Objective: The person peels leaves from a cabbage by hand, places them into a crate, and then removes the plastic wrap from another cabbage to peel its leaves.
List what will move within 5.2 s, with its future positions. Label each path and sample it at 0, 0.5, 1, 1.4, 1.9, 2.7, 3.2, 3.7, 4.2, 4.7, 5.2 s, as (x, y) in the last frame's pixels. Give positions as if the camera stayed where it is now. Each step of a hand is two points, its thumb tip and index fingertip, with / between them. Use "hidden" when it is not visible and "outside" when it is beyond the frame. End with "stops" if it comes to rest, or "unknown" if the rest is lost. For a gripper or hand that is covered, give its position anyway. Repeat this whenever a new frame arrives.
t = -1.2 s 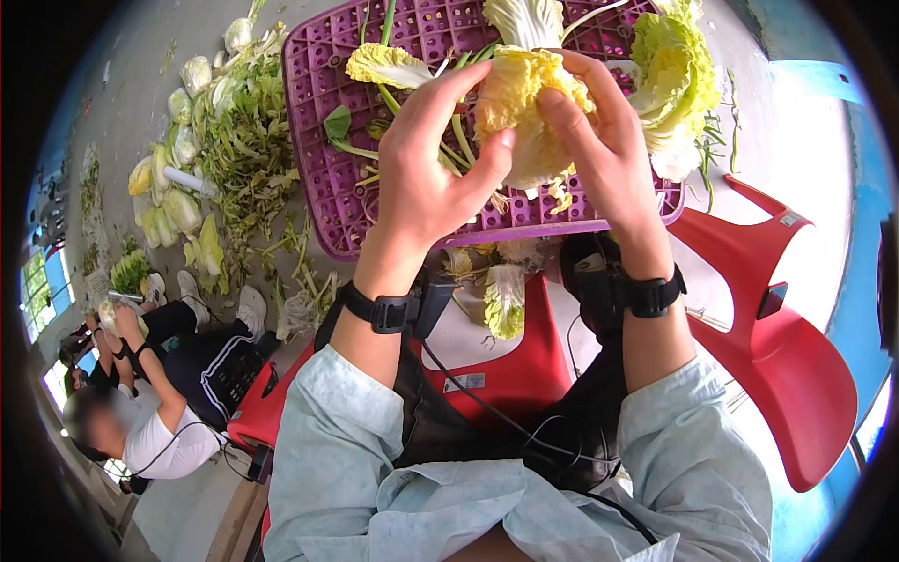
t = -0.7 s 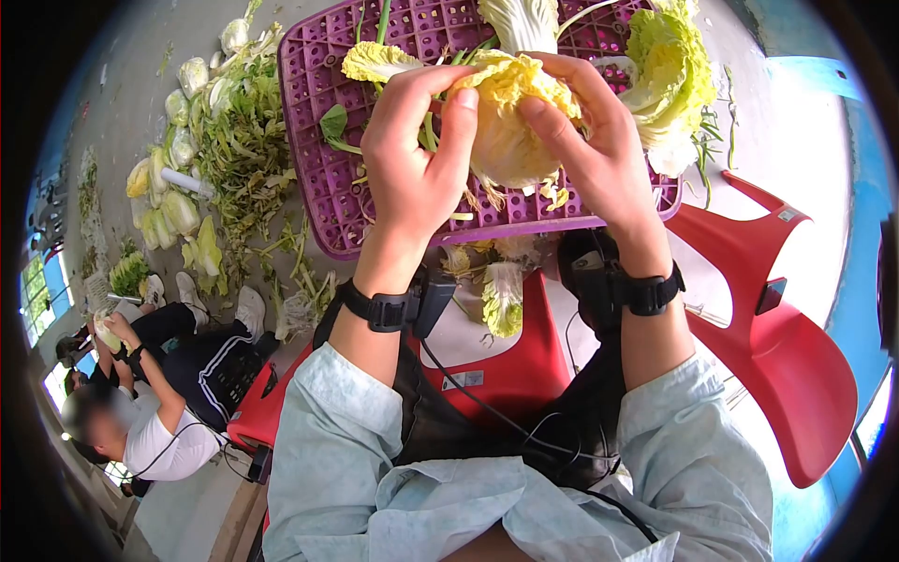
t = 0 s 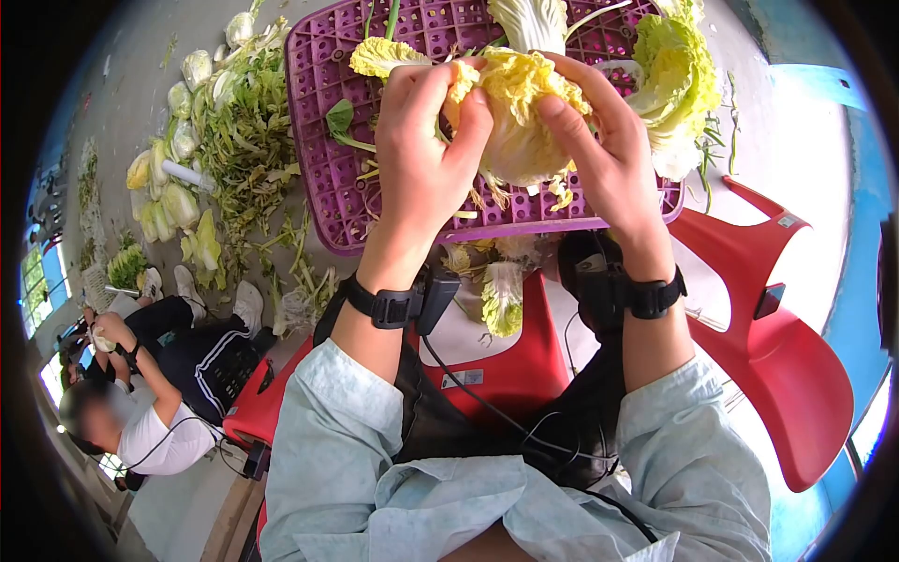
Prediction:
napa cabbage head: (523, 117) (521, 118) (526, 119) (533, 126) (563, 129) (559, 127) (559, 130) (581, 121) (634, 92) (649, 100) (584, 105)
pale yellow cabbage leaf: hidden (437, 81) (446, 89) (451, 100) (499, 125) (486, 116) (494, 122) (471, 110) (429, 82) (418, 85) (389, 119)
left hand: (474, 92)/(469, 74) (452, 81)/(437, 78) (496, 95)/(458, 78) (480, 90)/(452, 67) (523, 127)/(518, 82) (508, 124)/(506, 95) (498, 124)/(494, 99) (458, 103)/(447, 85) (401, 86)/(394, 72) (404, 69)/(382, 54) (552, 146)/(542, 87)
right hand: (543, 101)/(545, 65) (548, 105)/(539, 67) (516, 131)/(549, 69) (541, 128)/(567, 68) (601, 130)/(597, 72) (594, 130)/(587, 69) (583, 139)/(574, 75) (561, 117)/(625, 71) (707, 91)/(706, 87) (729, 106)/(723, 95) (565, 108)/(611, 70)

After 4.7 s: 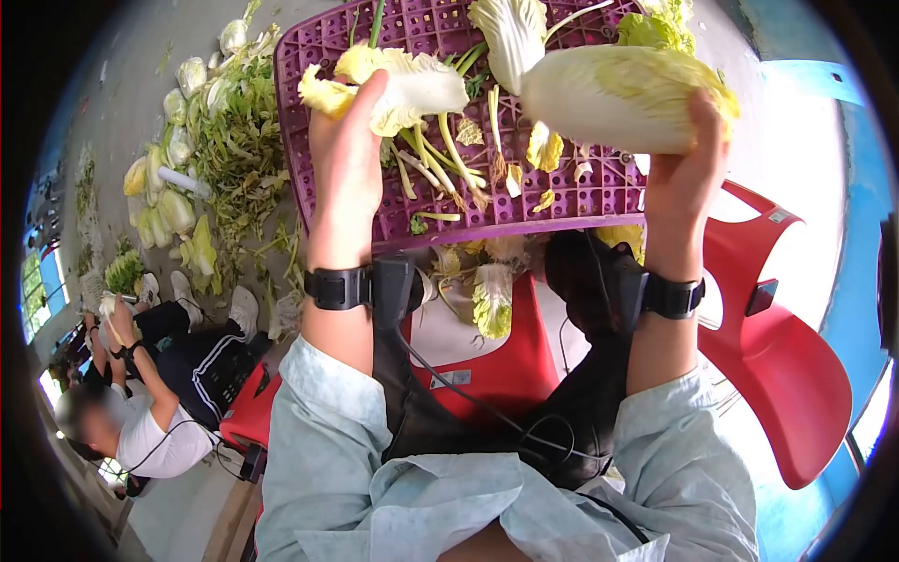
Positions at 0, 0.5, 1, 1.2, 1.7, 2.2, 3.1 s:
napa cabbage head: (622, 97) (551, 105) (502, 122) (500, 112) (503, 114) (493, 131) (438, 135)
pale yellow cabbage leaf: (393, 93) (361, 127) (361, 127) (361, 127) (361, 127) (361, 127) hidden
pale yellow cabbage leaf: hidden hidden hidden hidden (542, 98) (571, 99) (586, 100)
left hand: (380, 78)/(362, 64) (521, 146)/(509, 90) (529, 138)/(474, 49) (526, 135)/(437, 57) (528, 145)/(474, 64) (498, 136)/(487, 81) (373, 99)/(369, 77)
right hand: (703, 97)/(700, 88) (531, 109)/(580, 68) (532, 117)/(534, 84) (528, 115)/(540, 78) (547, 102)/(550, 78) (589, 107)/(607, 85) (625, 99)/(647, 94)

